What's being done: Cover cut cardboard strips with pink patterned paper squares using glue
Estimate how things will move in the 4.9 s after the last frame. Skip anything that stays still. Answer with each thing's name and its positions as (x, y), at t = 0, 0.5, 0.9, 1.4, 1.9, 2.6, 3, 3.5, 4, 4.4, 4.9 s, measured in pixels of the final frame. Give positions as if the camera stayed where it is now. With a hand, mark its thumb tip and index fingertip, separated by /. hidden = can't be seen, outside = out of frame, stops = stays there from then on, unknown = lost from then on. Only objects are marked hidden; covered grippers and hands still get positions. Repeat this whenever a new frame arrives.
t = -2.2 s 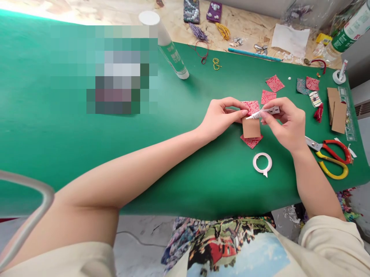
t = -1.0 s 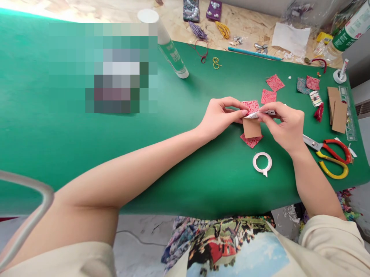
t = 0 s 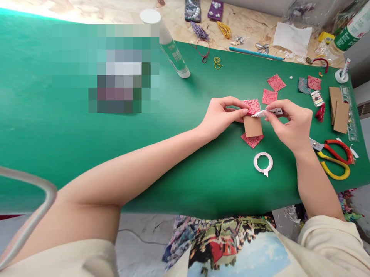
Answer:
small white glue tube: (268, 112) (272, 112) (274, 111) (281, 108) (269, 112) (262, 114) (262, 114) (265, 114) (271, 113) (274, 112) (284, 106)
right hand: (265, 112)/(264, 113) (269, 112)/(267, 113) (272, 111)/(270, 112) (277, 107)/(278, 106) (264, 113)/(266, 111) (259, 115)/(257, 114) (259, 115)/(258, 115) (261, 115)/(260, 115) (267, 113)/(267, 114) (270, 113)/(271, 115) (279, 104)/(284, 106)

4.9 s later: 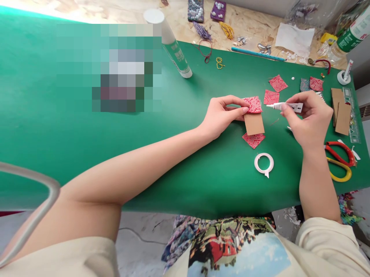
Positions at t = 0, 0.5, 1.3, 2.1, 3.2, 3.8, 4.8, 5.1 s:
small white glue tube: (286, 107) (285, 103) (280, 100) (274, 105) (279, 103) (282, 102) (296, 96) (295, 98)
cardboard strip half covered in pink paper: (253, 115) (253, 116) (252, 118) (252, 120) (254, 118) (254, 117) (267, 108) (267, 108)
left hand: (253, 109)/(248, 109) (253, 108)/(248, 108) (254, 114)/(247, 110) (258, 120)/(248, 114) (252, 116)/(250, 111) (253, 115)/(251, 110) (253, 138)/(263, 134) (255, 151)/(266, 152)
right hand: (281, 104)/(286, 107) (282, 104)/(282, 96) (256, 108)/(271, 109) (250, 118)/(269, 115) (258, 116)/(273, 113) (258, 115)/(275, 111) (269, 105)/(286, 105) (271, 106)/(286, 104)

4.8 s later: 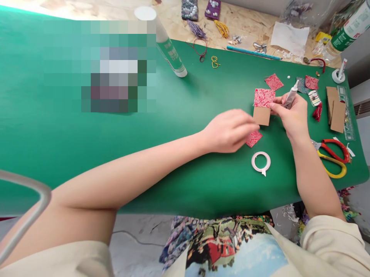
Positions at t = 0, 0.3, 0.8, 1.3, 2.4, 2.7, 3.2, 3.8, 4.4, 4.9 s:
small white glue tube: (291, 95) (291, 96) (273, 105) (271, 108) (274, 108) (274, 108) (268, 106) (261, 109) (264, 109) (265, 109)
cardboard strip half covered in pink paper: (263, 107) (263, 107) (252, 119) stops
pink patterned paper square: (253, 138) (253, 135) (247, 140) hidden hidden hidden hidden hidden hidden (239, 147)
left hand: (250, 137)/(260, 132) (251, 150)/(263, 151) (259, 154)/(258, 151) (254, 142)/(257, 138) (252, 142)/(255, 136) (252, 143)/(256, 137) (250, 146)/(256, 138) (250, 147)/(256, 139) (252, 144)/(255, 136) (234, 119)/(248, 114)
right hand: (265, 104)/(282, 103) (267, 105)/(282, 103) (256, 116)/(263, 110) (258, 116)/(266, 115) (253, 124)/(273, 117) (255, 119)/(270, 112) (261, 106)/(262, 109) (258, 111)/(254, 105) (260, 110)/(258, 102) (260, 111)/(259, 111)

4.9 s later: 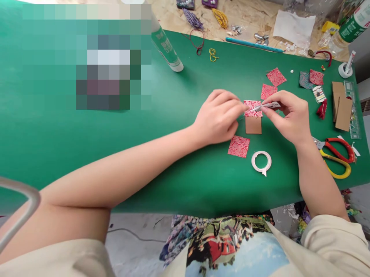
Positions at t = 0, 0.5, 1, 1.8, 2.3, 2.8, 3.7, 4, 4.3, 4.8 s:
small white glue tube: (267, 106) (261, 113) (260, 114) (260, 116) (260, 118) (261, 122) (263, 124) (268, 123) (272, 123) (266, 110)
left hand: (233, 117)/(249, 112) (231, 114)/(251, 99) (228, 115)/(251, 100) (229, 114)/(251, 101) (228, 114)/(251, 103) (228, 115)/(251, 105) (230, 114)/(250, 111) stops
right hand: (261, 108)/(260, 108) (258, 114)/(254, 116) (255, 114)/(252, 116) (256, 116)/(252, 118) (257, 118)/(252, 122) (257, 122)/(253, 127) (259, 125)/(257, 133) (265, 124)/(262, 131) (269, 123)/(266, 131) (262, 110)/(260, 111)

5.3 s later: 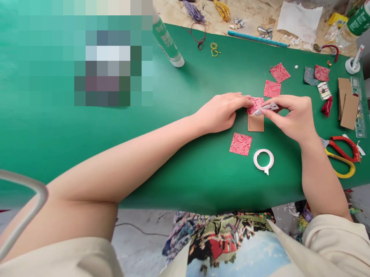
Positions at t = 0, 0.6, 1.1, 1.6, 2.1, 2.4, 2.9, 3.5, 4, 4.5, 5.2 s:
small white glue tube: (265, 109) (270, 109) (276, 109) (276, 113) (276, 114) (277, 107) (276, 112) (275, 119) (267, 109) (266, 111) (270, 111)
right hand: (262, 110)/(259, 110) (266, 110)/(265, 112) (273, 109)/(271, 114) (272, 115)/(272, 120) (273, 115)/(273, 121) (274, 109)/(274, 113) (274, 114)/(274, 118) (273, 120)/(273, 125) (265, 109)/(262, 113) (263, 112)/(259, 116) (265, 111)/(264, 115)

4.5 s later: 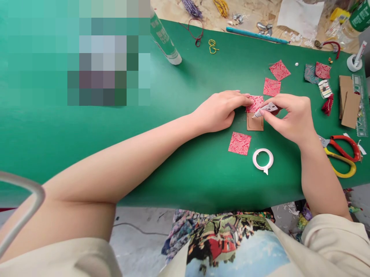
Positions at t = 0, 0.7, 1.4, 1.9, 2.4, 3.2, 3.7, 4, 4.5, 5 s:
small white glue tube: (265, 110) (269, 109) (269, 112) (271, 111) (268, 115) (265, 118) (274, 117) (265, 120) (263, 121) (267, 120)
right hand: (262, 111)/(259, 115) (265, 109)/(263, 114) (266, 113)/(263, 117) (266, 113)/(265, 116) (264, 115)/(261, 120) (262, 119)/(256, 122) (270, 117)/(270, 124) (258, 120)/(256, 126) (257, 122)/(254, 129) (263, 121)/(262, 128)

